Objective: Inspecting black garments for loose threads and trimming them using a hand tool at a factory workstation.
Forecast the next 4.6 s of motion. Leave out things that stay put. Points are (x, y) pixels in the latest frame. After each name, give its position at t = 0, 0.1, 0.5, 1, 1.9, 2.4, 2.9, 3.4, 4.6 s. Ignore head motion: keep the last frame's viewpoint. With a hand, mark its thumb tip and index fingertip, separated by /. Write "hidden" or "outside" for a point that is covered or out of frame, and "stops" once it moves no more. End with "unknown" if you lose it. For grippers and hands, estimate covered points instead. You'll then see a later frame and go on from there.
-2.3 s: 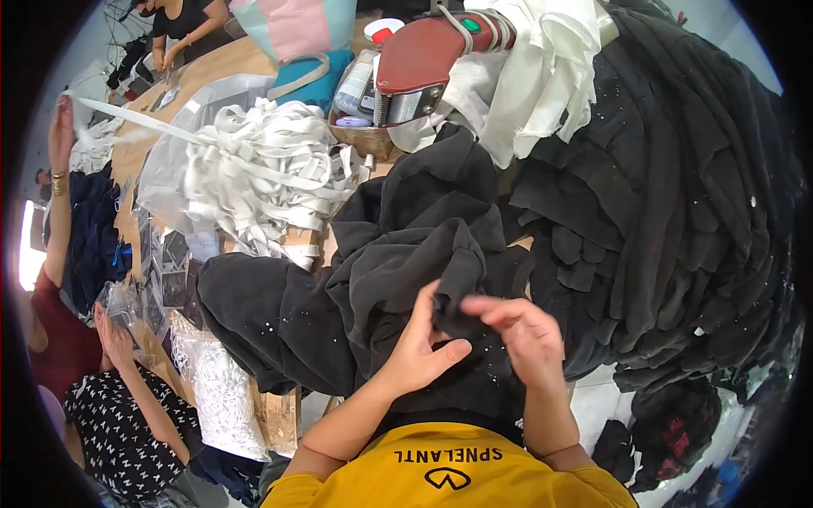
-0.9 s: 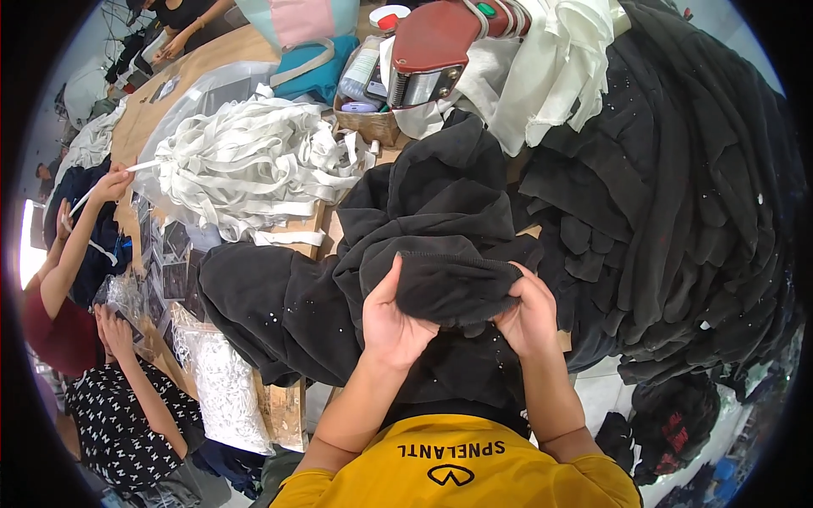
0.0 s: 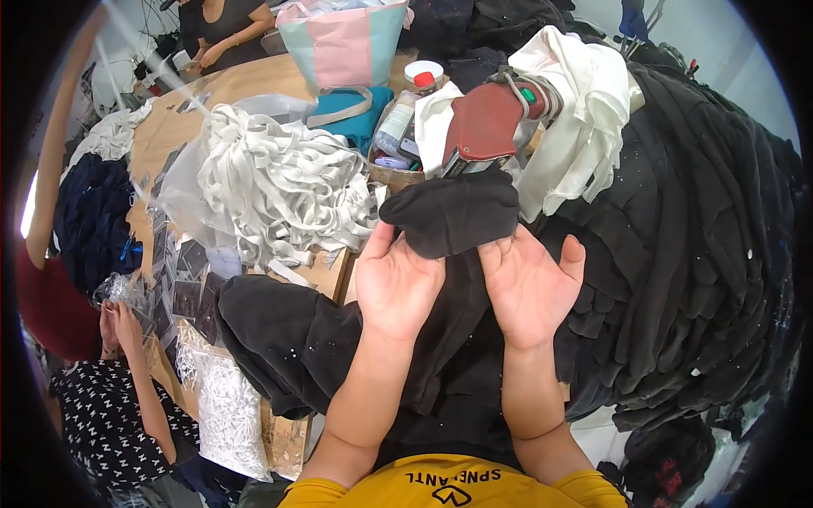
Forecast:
black hoodie with yellow lettering: (426, 324) (433, 327) (440, 330) (438, 334) (435, 337) (438, 330) (413, 331) (427, 316) (435, 301)
left hand: (384, 219)/(405, 194) (388, 216)/(413, 192) (386, 219)/(418, 192) (381, 234)/(417, 205) (384, 230)/(430, 209) (370, 391)/(375, 367) (361, 408)/(366, 385) (349, 246)/(333, 225) (292, 316)/(310, 297)
right hand: (575, 237)/(499, 194) (581, 234)/(505, 190) (600, 227)/(502, 188) (600, 223)/(522, 197) (566, 232)/(513, 199) (659, 304)/(674, 300) (475, 386)/(478, 380) (592, 293)/(603, 292) (482, 398)/(479, 390)

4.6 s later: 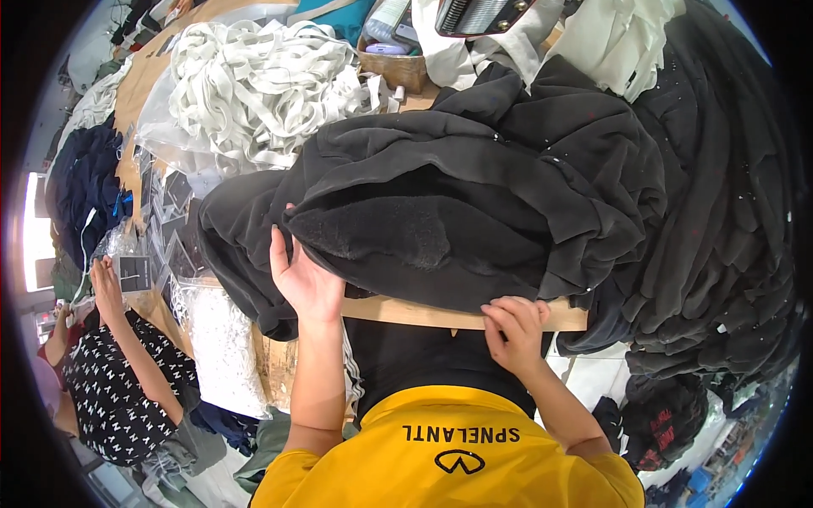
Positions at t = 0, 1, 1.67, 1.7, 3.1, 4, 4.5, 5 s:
black hoodie with yellow lettering: (438, 203) (425, 212) (435, 200) (437, 204) (452, 216) (452, 194) (466, 120) (408, 196)
left hand: (273, 232)/(290, 206) (279, 237)/(313, 213) (214, 271)/(225, 236) (216, 268)/(226, 234) (296, 241)/(339, 201) (324, 205)/(387, 113) (317, 129)/(424, 46) (548, 334)/(574, 236)
right hand: (492, 320)/(488, 311) (508, 227)/(523, 174) (653, 172)/(633, 160) (663, 177)/(643, 164) (517, 243)/(535, 228) (601, 111)/(591, 137) (601, 161)/(601, 147) (641, 243)/(647, 225)

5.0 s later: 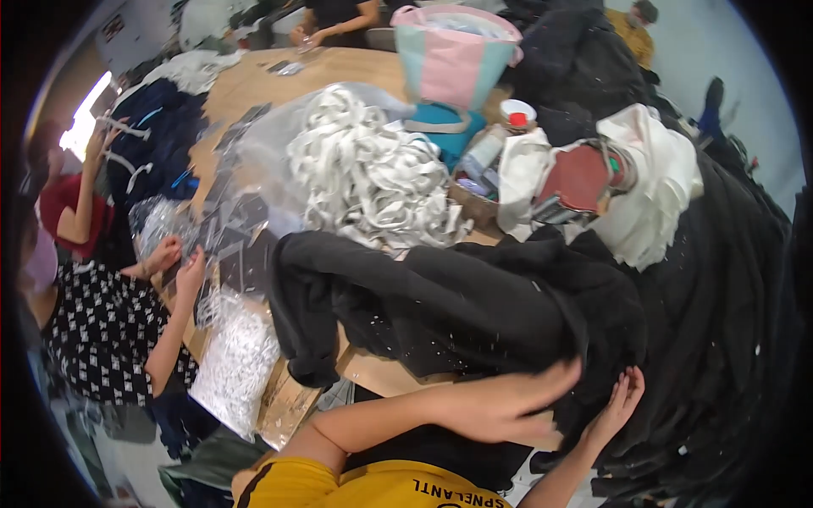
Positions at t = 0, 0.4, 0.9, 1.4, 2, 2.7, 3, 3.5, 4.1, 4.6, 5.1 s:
black hoodie with yellow lettering: (470, 311) (464, 320) (491, 314) (484, 317) (445, 368) (450, 348) (480, 344) (662, 377) hidden outside (566, 29)
left hand: (539, 429)/(574, 363) (305, 299)/(269, 265) (574, 370)/(575, 362) (365, 298)/(361, 271) (401, 324)/(430, 322) (425, 390)/(391, 332) (470, 408)/(503, 387) (472, 358)/(492, 329) (467, 355)/(474, 331) stops
right hand: (625, 382)/(633, 368) (557, 366)/(597, 344) (622, 395)/(616, 349) (538, 366)/(582, 351) (500, 420)/(500, 383) (518, 411)/(495, 386) (494, 418)/(494, 385) (639, 474)/(652, 441) unknown

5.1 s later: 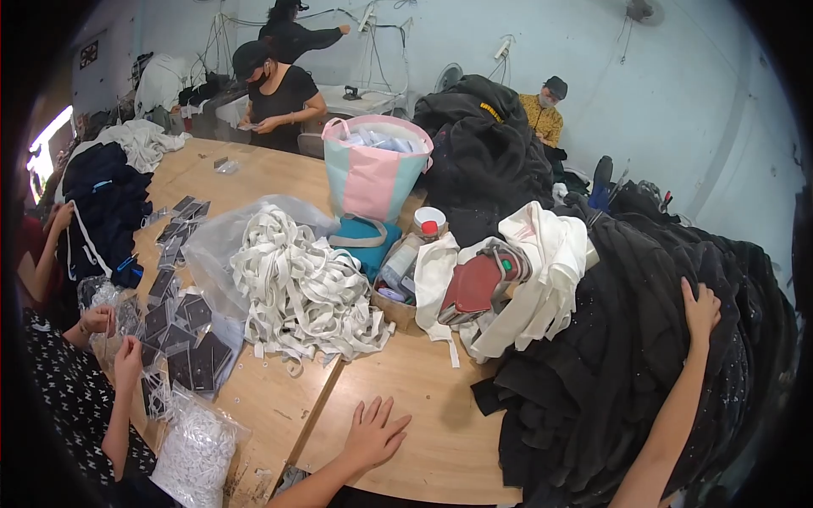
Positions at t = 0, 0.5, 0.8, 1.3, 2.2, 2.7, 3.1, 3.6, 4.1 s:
black hoodie with yellow lettering: (661, 324) (661, 324) (661, 324) (653, 328) (500, 441) (339, 481) (395, 429) (443, 419) (445, 426)
left hand: (404, 436)/(407, 418) (402, 434)/(404, 416) (399, 435)/(403, 416) (401, 436)/(403, 417) (495, 401)/(519, 405) (217, 420)/(241, 381) (460, 411)/(438, 430) (334, 422)/(328, 405) (379, 376)/(377, 362)
right hand: (685, 285)/(703, 283) (720, 310)/(709, 306) (662, 315)/(678, 305) (632, 294)/(642, 310) outside (460, 505)/(451, 498) (507, 454)/(499, 443) (549, 421)/(569, 404) (507, 417)/(506, 396)

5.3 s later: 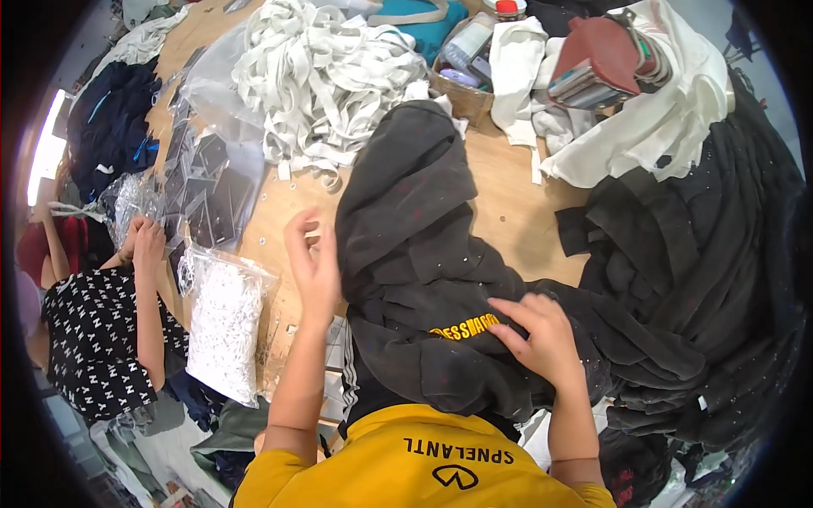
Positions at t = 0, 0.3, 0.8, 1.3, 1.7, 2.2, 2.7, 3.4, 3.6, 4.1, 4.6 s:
black hoodie with yellow lettering: (438, 292) (433, 304) (483, 277) (522, 238) (524, 216) (508, 281) (502, 294) (492, 275) (503, 273) (491, 270) (484, 264)
left hand: (325, 230)/(316, 213) (390, 264)/(392, 262) (469, 296)/(450, 270) (481, 173)/(469, 165) (476, 110)/(466, 95) (403, 228)/(388, 180) (423, 213)/(428, 193) (499, 271)/(523, 243) (502, 275)/(521, 251) (507, 353)/(508, 318) (502, 319)/(502, 285)
right hand: (498, 330)/(498, 304) (435, 280)/(420, 265) (536, 267)/(539, 243) (582, 199)/(596, 167) (570, 156)/(591, 149) (608, 273)/(623, 245) (470, 382)/(476, 344) (549, 341)/(577, 300) (528, 356)/(553, 318) (536, 369)/(552, 327) (535, 327)/(539, 315)

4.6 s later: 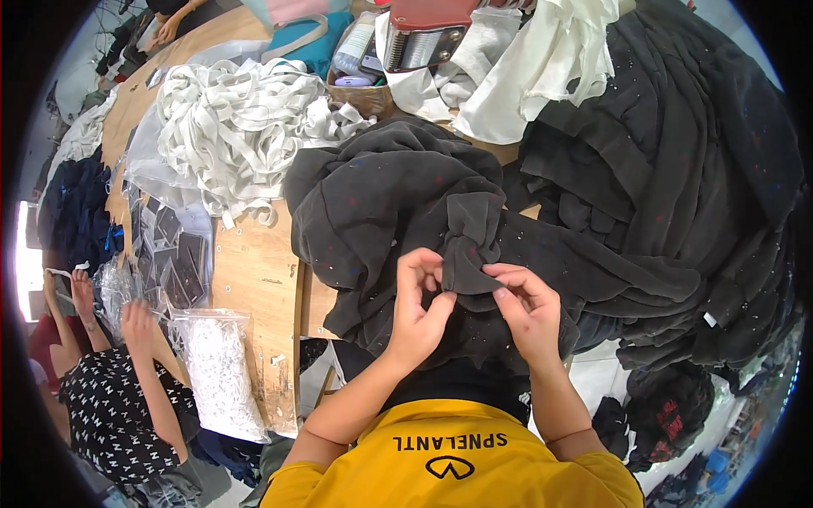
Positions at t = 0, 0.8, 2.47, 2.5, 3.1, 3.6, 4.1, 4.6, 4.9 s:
black hoodie with yellow lettering: (419, 248) (421, 235) (432, 266) (430, 266) (428, 267) (390, 256) (362, 263) (371, 256) (384, 254)
left hand: (455, 296)/(442, 263) (404, 225)/(448, 216) (207, 350)/(184, 321) (261, 355)/(241, 311) (271, 336)/(274, 281) (436, 314)/(448, 289) (317, 283)/(374, 238) (449, 316)/(445, 282) (447, 313)/(438, 284)
right hand: (492, 294)/(492, 281) (493, 275)/(460, 237) (583, 265)/(594, 261) (583, 263)/(591, 264) (576, 226)/(573, 209) (462, 362)/(448, 345) (472, 305)/(444, 301) (451, 314)/(460, 303) (469, 309)/(479, 301)

